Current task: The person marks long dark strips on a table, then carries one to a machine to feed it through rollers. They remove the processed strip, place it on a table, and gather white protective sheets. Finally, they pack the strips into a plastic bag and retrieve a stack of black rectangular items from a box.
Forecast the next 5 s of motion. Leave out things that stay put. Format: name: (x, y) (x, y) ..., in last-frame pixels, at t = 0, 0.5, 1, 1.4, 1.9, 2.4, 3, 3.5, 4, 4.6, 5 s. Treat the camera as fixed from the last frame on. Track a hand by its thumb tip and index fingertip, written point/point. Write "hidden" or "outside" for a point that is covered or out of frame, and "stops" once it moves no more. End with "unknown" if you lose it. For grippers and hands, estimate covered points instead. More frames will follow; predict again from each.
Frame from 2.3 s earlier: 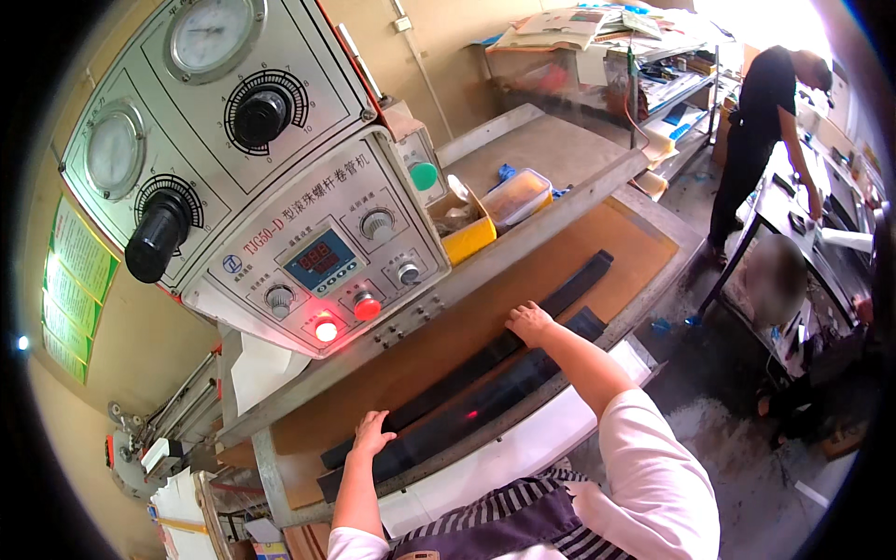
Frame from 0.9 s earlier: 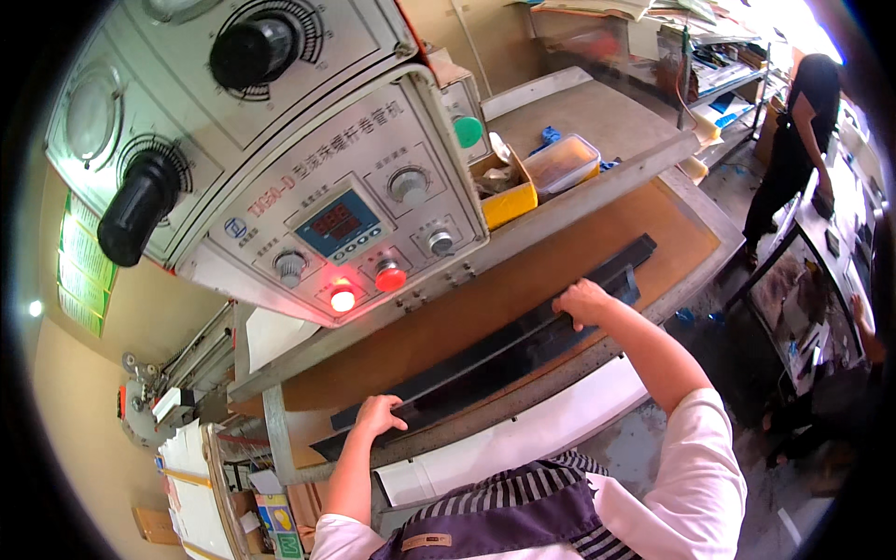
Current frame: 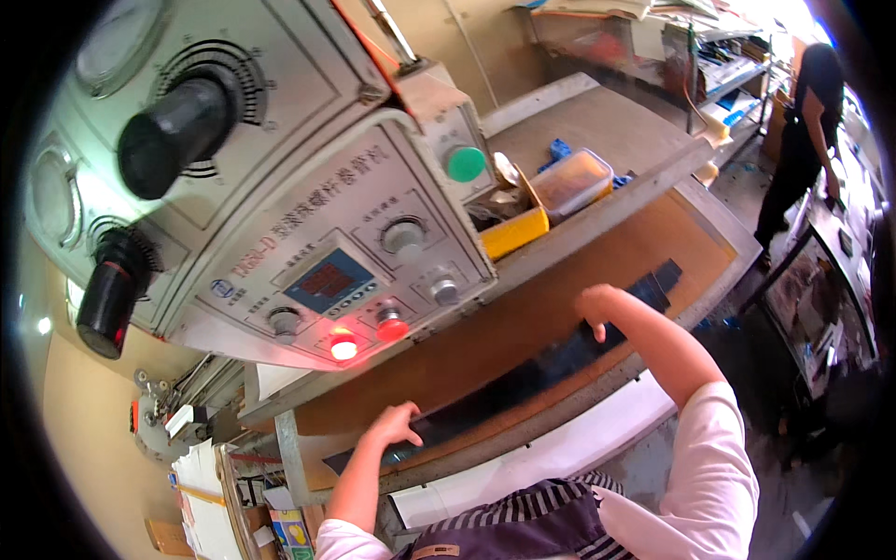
wide glossy dark strip: (497, 396) (487, 350) (489, 349) (484, 327) stops
long narrow black strip: (521, 368) (521, 368) (521, 368) (521, 368) (536, 378) (504, 406) (545, 371) stops
large white paper sheet: (277, 378) (277, 378) (277, 378) (277, 378) (277, 378) (277, 378) (268, 359) (286, 340) (282, 398) (300, 424) (290, 447)
left hand: (419, 441)/(417, 413) (418, 396)/(408, 372) (413, 411)/(415, 364) (413, 385)/(410, 343) (430, 452)/(418, 409) (436, 454)/(430, 422) (318, 330)/(322, 324) (287, 304)/(285, 305) (361, 387)/(354, 381) (413, 461)/(399, 432) (373, 444)/(368, 426)
right hand: (604, 337)/(589, 319) (577, 303)/(565, 283) (569, 318)/(540, 295) (552, 289)/(536, 274) (595, 350)/(580, 329) (613, 347)/(596, 329) (476, 485)/(452, 469) (558, 492)/(551, 466) (370, 465)/(338, 424) (430, 453)/(415, 415) (389, 498)/(370, 449)

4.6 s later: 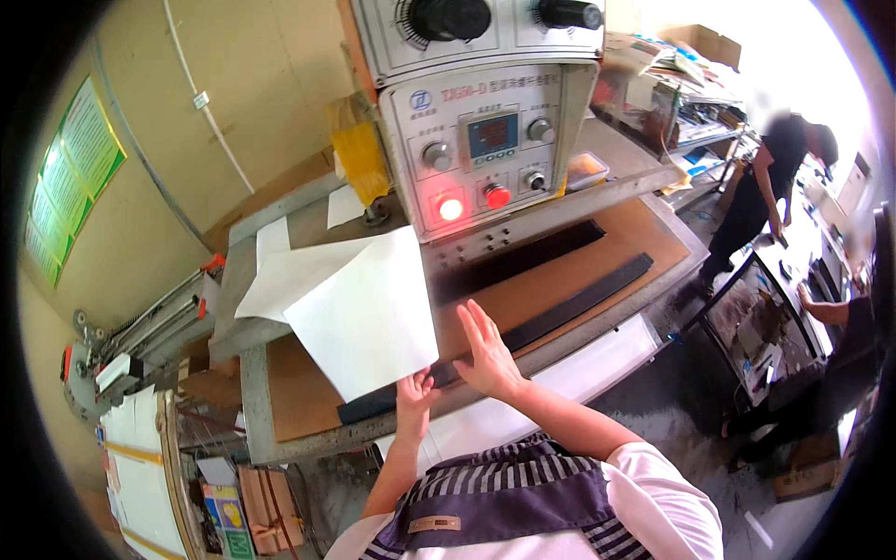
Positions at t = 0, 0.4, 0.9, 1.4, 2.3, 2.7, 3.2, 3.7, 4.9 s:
large white paper sheet: (350, 301) (360, 301) (398, 302) (512, 310) (512, 361) (519, 364) (529, 355) (530, 327) (507, 281)
left hand: (428, 384)/(409, 358) (387, 364)/(382, 346) (428, 343)/(448, 333) (346, 348)/(363, 324) (345, 424)/(349, 416) (328, 436)/(335, 428) (343, 397)/(346, 405) (341, 361)/(345, 363) (353, 277)/(338, 265)
right hand: (459, 362)/(459, 311) (413, 413)/(412, 343) (441, 348)/(455, 309) (614, 353)/(601, 342) (659, 353)/(655, 349) (671, 340)/(666, 335) (679, 336)/(676, 331) (687, 305)/(682, 301) (587, 264)/(595, 265)

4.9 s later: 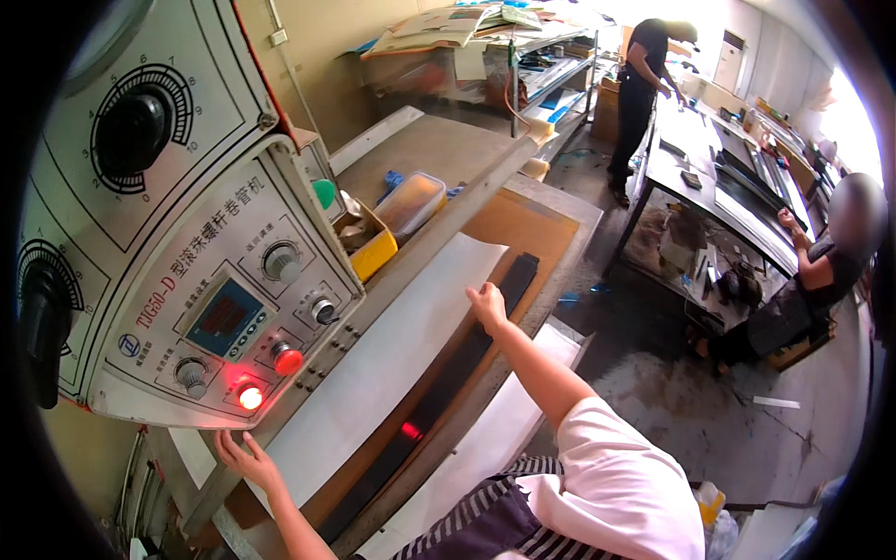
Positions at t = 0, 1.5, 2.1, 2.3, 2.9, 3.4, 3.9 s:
long narrow black strip: (441, 395) (436, 399) (423, 380) (404, 388) stops
left hand: (241, 434)/(223, 428) (269, 395)/(264, 386) (269, 392)/(263, 388) (261, 408)/(247, 398) (293, 491)/(292, 488) (443, 505)/(446, 494) (396, 493)/(380, 473)
right hand: (466, 294)/(476, 288) (454, 377)/(434, 369) (458, 390)/(440, 365) (400, 266)/(379, 223) (292, 278)/(299, 272) (446, 454)/(428, 443) (510, 354)/(509, 338)

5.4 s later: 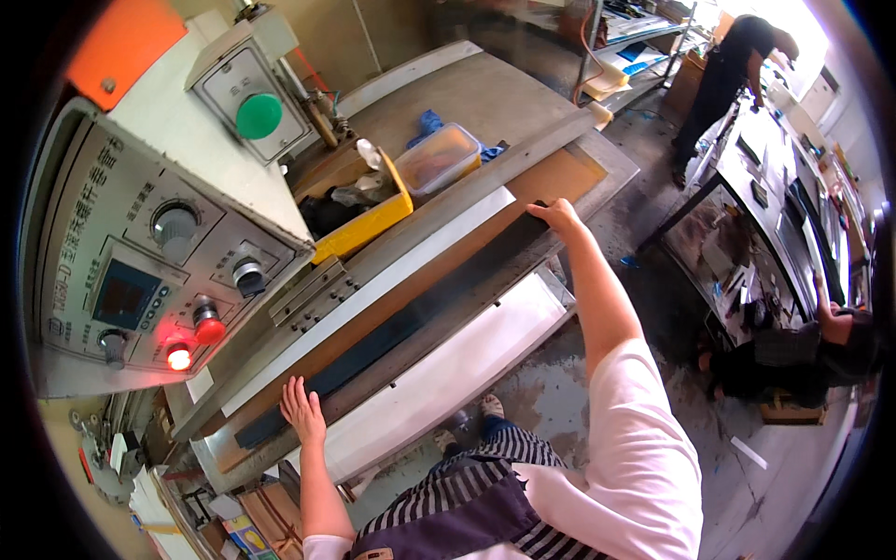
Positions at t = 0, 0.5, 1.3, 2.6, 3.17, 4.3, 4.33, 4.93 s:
long narrow black strip: (399, 328) (404, 359) (483, 458) (686, 510) (737, 520) outside outside outside
left hand: (314, 391)/(301, 377) (366, 409)/(390, 402) (402, 453)/(391, 419) (746, 521)/(754, 503) (780, 528)/(785, 520) unknown
right hand: (530, 208)/(543, 217) (586, 242)/(583, 245) (724, 478)/(721, 476) outside outside outside outside outside

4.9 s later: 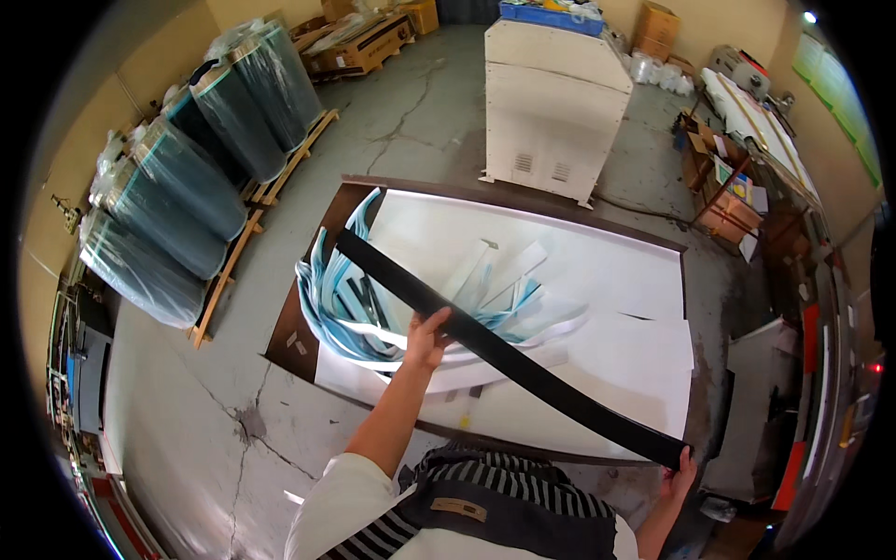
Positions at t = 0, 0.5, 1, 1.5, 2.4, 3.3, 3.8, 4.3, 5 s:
long narrow black strip: (511, 364) (560, 270) (559, 245) (541, 226) stops
bunch of blue and white backing strips: (420, 333) (420, 333) (420, 333) (420, 333) (401, 337) (413, 353) (419, 343) (412, 333) (391, 322)
left hand: (448, 312)/(435, 298) (473, 232)/(466, 229) (482, 229)/(469, 232) (520, 415)/(530, 405) (388, 352)/(392, 324) (387, 376)/(415, 351) (386, 368)/(404, 353) (372, 347)/(388, 340) (356, 355)/(371, 313)
right hand: (688, 447)/(682, 445) (712, 307)/(706, 311) (697, 280)/(705, 284) (568, 391)/(567, 383) (423, 456)/(428, 448) (409, 406)/(432, 403) (397, 375)/(419, 368) (382, 362)/(405, 353) (357, 338)/(389, 323)

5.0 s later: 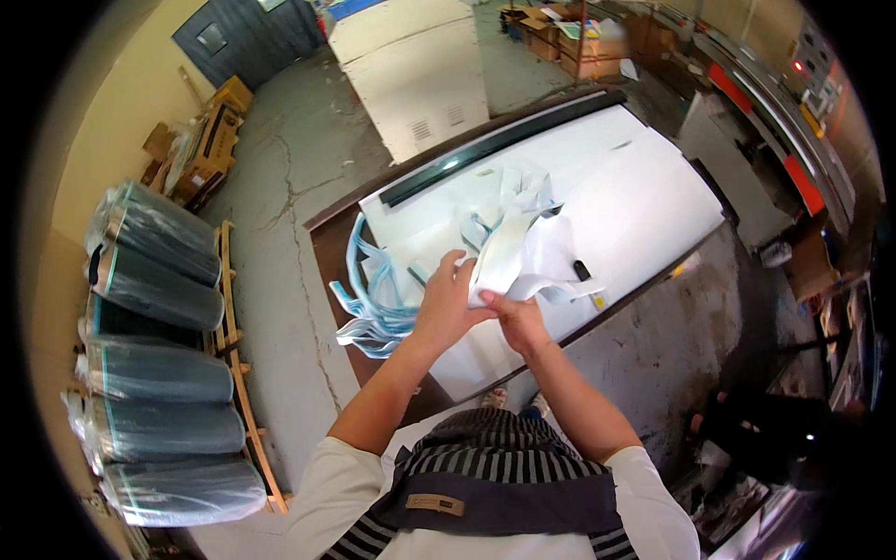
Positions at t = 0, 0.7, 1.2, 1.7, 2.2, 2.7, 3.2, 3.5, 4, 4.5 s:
bunch of blue and white backing strips: (497, 259) (619, 85) (765, 370) (633, 426) (619, 414) (614, 439) (617, 440) (628, 439) (649, 414) (643, 412)
small metal blade: (394, 391) (394, 391) (396, 388) (404, 386) (411, 389) (477, 353) (477, 353) (477, 353) (477, 353) hidden
small metal blade: (412, 389) (412, 389) (412, 389) (415, 386) (417, 388) (492, 351) (492, 351) (492, 351) (492, 351) hidden
left hand: (493, 314)/(479, 262) (332, 325)/(309, 312) (404, 397)/(391, 385) (409, 397)/(406, 385) (406, 400)/(405, 392) (473, 336)/(471, 309) (462, 340)/(464, 312) (446, 344)/(449, 316) (595, 445)/(626, 411) (646, 455)/(661, 433)
right hand: (484, 296)/(491, 267) (805, 111)/(791, 76) (801, 390)/(809, 377) (654, 423)/(667, 411) (627, 430)/(641, 420) (628, 446)/(644, 438) (624, 454)/(641, 444) (646, 449)/(663, 437) (657, 442)/(675, 427) (677, 444)/(688, 427)

